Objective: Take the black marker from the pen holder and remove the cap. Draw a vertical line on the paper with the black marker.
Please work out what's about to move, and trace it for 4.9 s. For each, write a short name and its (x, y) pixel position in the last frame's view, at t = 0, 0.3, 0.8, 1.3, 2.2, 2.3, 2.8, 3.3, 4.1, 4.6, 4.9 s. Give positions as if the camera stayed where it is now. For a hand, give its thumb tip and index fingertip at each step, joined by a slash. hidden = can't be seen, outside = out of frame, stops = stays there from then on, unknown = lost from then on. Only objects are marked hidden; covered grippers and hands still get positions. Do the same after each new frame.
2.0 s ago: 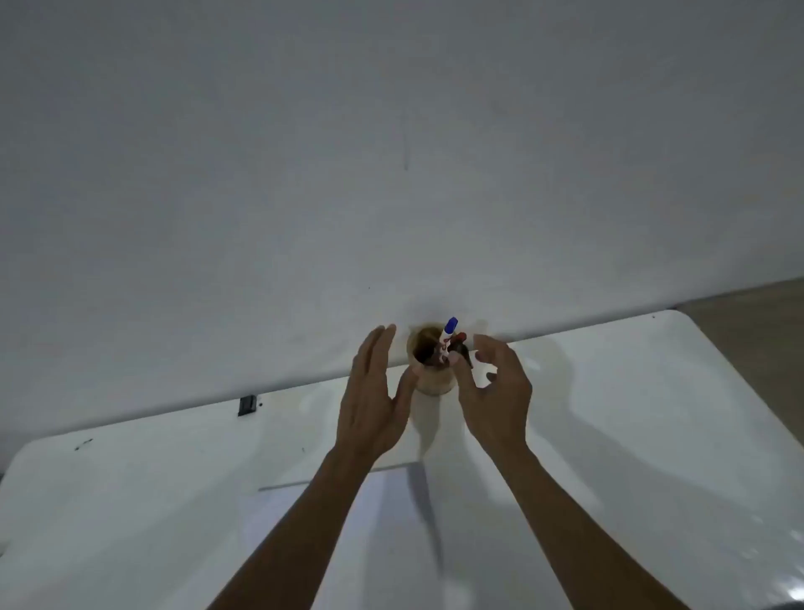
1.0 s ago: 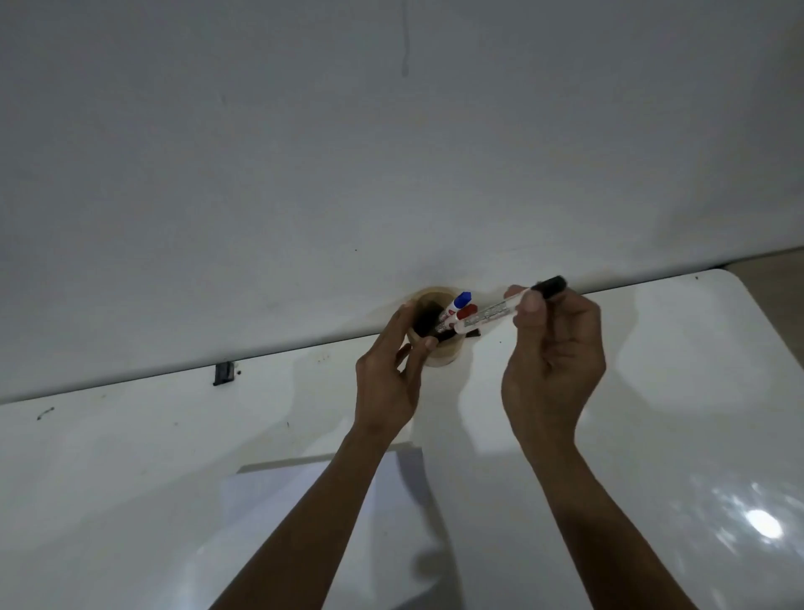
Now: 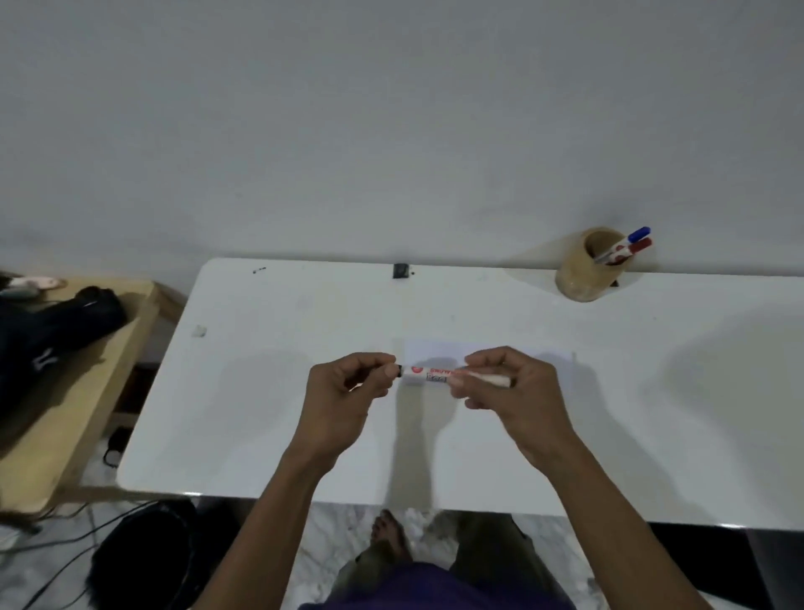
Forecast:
black marker with white barrel: (450, 375) (437, 365) (500, 315) (517, 324) (462, 329) (461, 330) (455, 336) (455, 337) (459, 324) (464, 315) (464, 314)
black marker cap: (397, 371) (384, 376) (369, 347) (359, 327) stops
left hand: (392, 369)/(397, 363) (378, 365)/(386, 380) (361, 347)/(359, 352) (369, 330)/(356, 320) (418, 367)/(403, 345) (419, 366)/(404, 344) (407, 369)/(403, 350) (407, 369)/(402, 351) (408, 370)/(402, 352) (369, 334)/(361, 317) (360, 322)/(360, 321)
right hand: (454, 382)/(467, 366) (428, 357)/(421, 361) (499, 310)/(495, 311) (498, 321)/(510, 322) (435, 336)/(443, 331) (431, 331)/(441, 331) (426, 335)/(438, 338) (425, 338)/(437, 341) (430, 328)/(440, 326) (437, 322)/(444, 312) (436, 321)/(449, 313)

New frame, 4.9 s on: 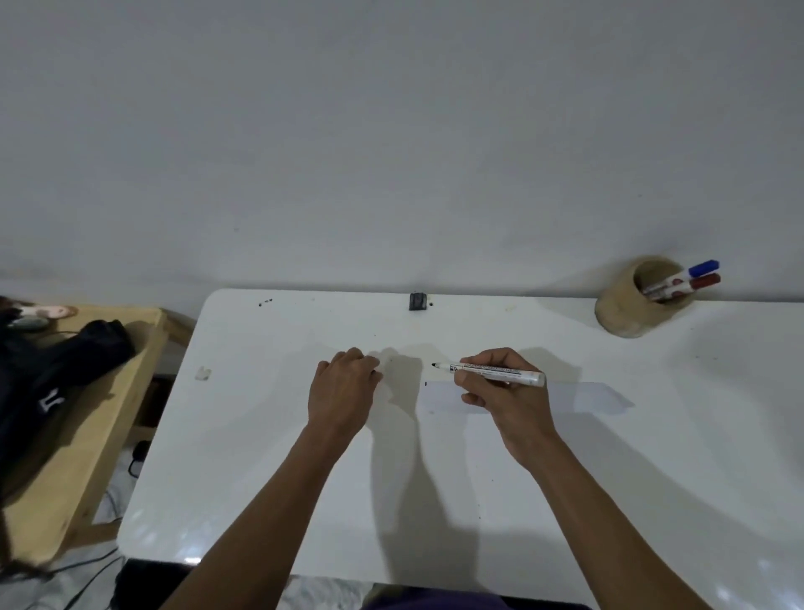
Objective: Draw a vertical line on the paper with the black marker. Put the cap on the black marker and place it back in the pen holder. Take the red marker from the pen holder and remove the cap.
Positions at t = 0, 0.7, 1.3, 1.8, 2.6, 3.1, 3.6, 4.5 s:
black marker with white barrel: (491, 372) (470, 393) (474, 434) (556, 419) (775, 240) (676, 276) (668, 277) (668, 277)
black marker cap: (369, 381) (363, 393) (386, 443) (517, 389) outside (713, 253) (698, 264) (698, 264)
red marker with white barrel: (678, 289) (678, 289) (678, 289) (678, 289) (678, 289) hidden hidden (801, 249)
left hand: (372, 367)/(373, 363) (357, 402)/(362, 391) (389, 447)/(395, 439) (514, 399)/(517, 394) (702, 312)/(671, 259) (692, 305)/(683, 255) (697, 303)/(700, 258) (697, 302)/(652, 262)
right hand: (458, 377)/(473, 369) (433, 393)/(442, 398) (427, 445)/(438, 447) (575, 459)/(586, 451) outside (703, 260)/(718, 243) (696, 281)/(727, 262) outside

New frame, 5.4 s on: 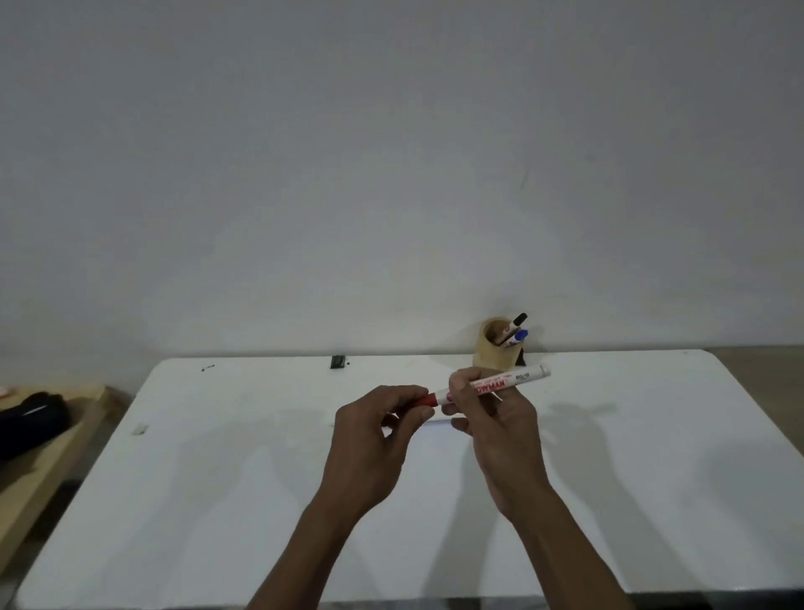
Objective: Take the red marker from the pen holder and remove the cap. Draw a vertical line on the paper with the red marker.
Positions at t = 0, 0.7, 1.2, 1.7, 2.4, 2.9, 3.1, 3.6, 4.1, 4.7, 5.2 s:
red marker with white barrel: (487, 384) (456, 346) (443, 335) (445, 341) (397, 401) (391, 385) (389, 381) (379, 398) stops
red marker cap: (427, 400) (300, 384) (306, 390) (310, 395) stops
left hand: (424, 408)/(428, 393) (297, 383)/(296, 385) (313, 393)/(309, 397) (319, 383)/(308, 375) (357, 439)/(331, 414) (343, 431)/(328, 408) (340, 428)/(329, 407) stops
right hand: (456, 379)/(452, 383) (427, 335)/(426, 340) (416, 327)/(416, 331) (417, 333)/(417, 337) (364, 408)/(372, 399) (362, 387)/(369, 382) (360, 382)/(367, 377) (349, 403)/(354, 397) (349, 403)/(355, 400) (349, 407)/(357, 407) (349, 403)/(356, 400)

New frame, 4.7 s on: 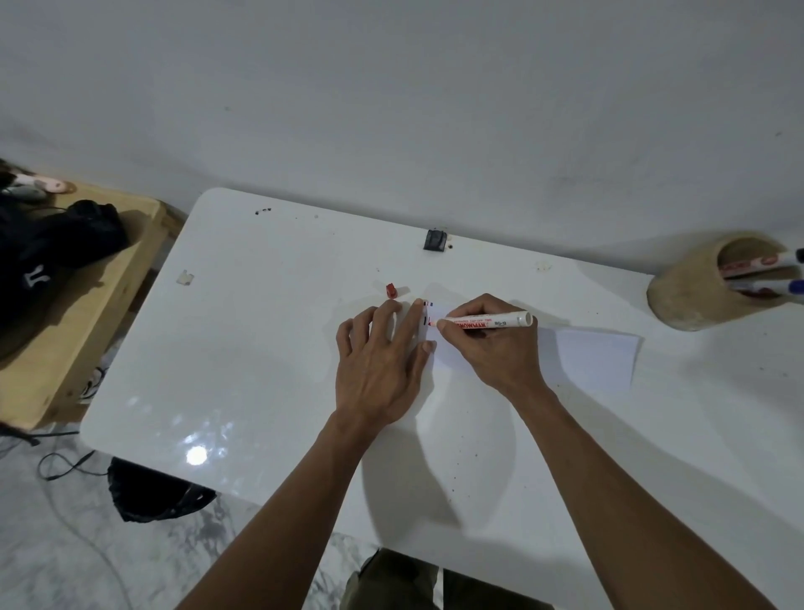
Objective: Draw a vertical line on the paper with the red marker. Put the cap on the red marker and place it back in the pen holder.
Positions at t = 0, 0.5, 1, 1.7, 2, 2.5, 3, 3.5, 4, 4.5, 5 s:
red marker with white barrel: (484, 322) (488, 315) (531, 308) (586, 420) (618, 431) (686, 460) (739, 471) outside outside outside (757, 262)
red marker cap: (391, 291) (391, 291) (391, 291) (428, 333) (453, 362) (522, 439) (604, 463) (719, 331) outside outside (798, 242)
left hand: (422, 340)/(411, 304) (421, 338)/(412, 303) (403, 335)/(398, 292) (391, 307)/(401, 289) (387, 317)/(390, 315) (504, 448)/(521, 435) (580, 454)/(601, 452) (688, 329)/(721, 326) (801, 249)/(770, 196) (781, 312)/(744, 236) (791, 304)/outside
right hand: (444, 320)/(455, 322) (445, 316)/(455, 314) (483, 301)/(495, 301) (565, 401)/(554, 409) (576, 425)/(591, 418) (667, 460)/(638, 460) (729, 474)/(697, 473) outside outside outside outside

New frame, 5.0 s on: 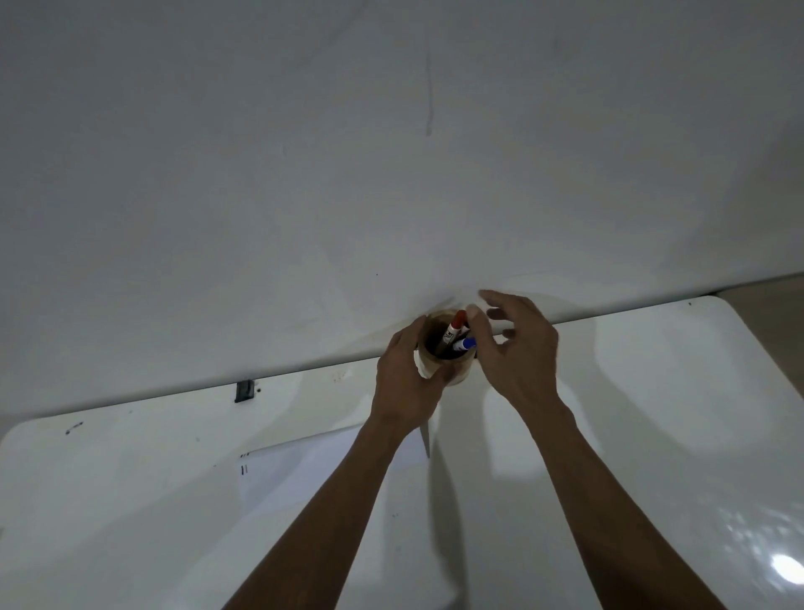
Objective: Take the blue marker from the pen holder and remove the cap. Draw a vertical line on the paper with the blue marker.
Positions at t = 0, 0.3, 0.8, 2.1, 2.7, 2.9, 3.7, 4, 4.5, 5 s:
blue marker with white barrel: (459, 346) (460, 348) (512, 319) (260, 605) (329, 512) (319, 479) (322, 426) (306, 449) (300, 435) (301, 440)
blue marker cap: (469, 343) (473, 344) (568, 291) outside (182, 589) (154, 514) (206, 433) stops
left hand: (461, 362)/(446, 317) (450, 362)/(450, 318) (456, 371)/(454, 321) outside (175, 598)/(180, 606) (162, 515)/(158, 514) (193, 447)/(189, 422) (226, 478)/(227, 458) (238, 470)/(246, 447) (240, 476)/(237, 443)
right hand: (474, 310)/(481, 298) (464, 351)/(473, 344) (557, 292)/(553, 292) outside (290, 524)/(281, 531) (283, 486)/(277, 492) (286, 433)/(291, 431) (256, 459)/(274, 454) stops

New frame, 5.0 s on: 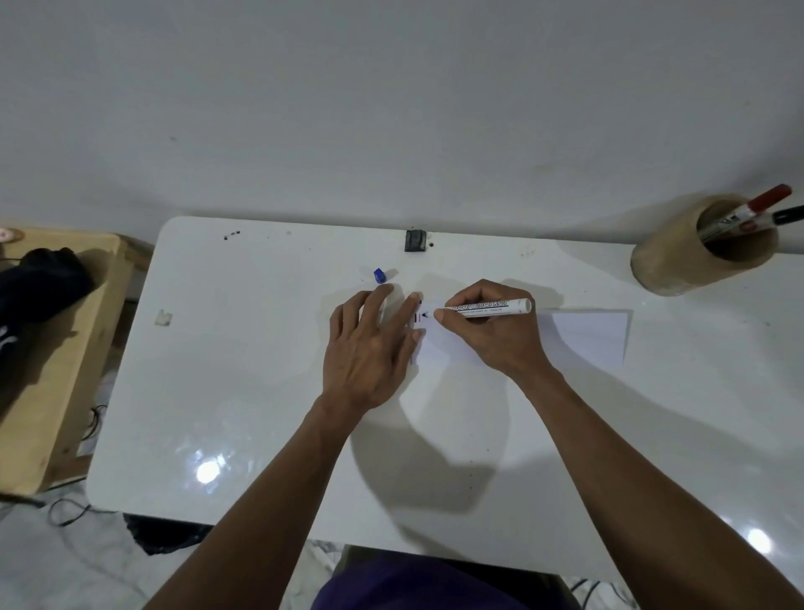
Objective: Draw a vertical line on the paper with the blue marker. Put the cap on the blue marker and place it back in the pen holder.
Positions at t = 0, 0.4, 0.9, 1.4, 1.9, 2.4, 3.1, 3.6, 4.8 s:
blue marker with white barrel: (481, 309) (480, 311) (482, 312) (524, 289) (552, 307) (446, 371) (536, 390) (796, 342) (789, 203)
blue marker cap: (379, 275) (379, 275) (379, 275) (379, 275) (372, 279) (354, 359) (449, 382) (796, 264) outside
left hand: (410, 328)/(407, 295) (411, 329)/(407, 294) (410, 332)/(407, 295) (374, 306)/(365, 281) (363, 276)/(360, 287) (351, 374)/(358, 360) (429, 374)/(440, 392) (792, 256)/(781, 256) (756, 270)/(722, 207)
right hand: (439, 311)/(453, 311) (440, 312)/(453, 313) (440, 315)/(451, 316) (479, 292)/(495, 282) (510, 302)/(525, 292) (421, 349)/(421, 363) (551, 388)/(537, 387) (773, 347)/outside outside

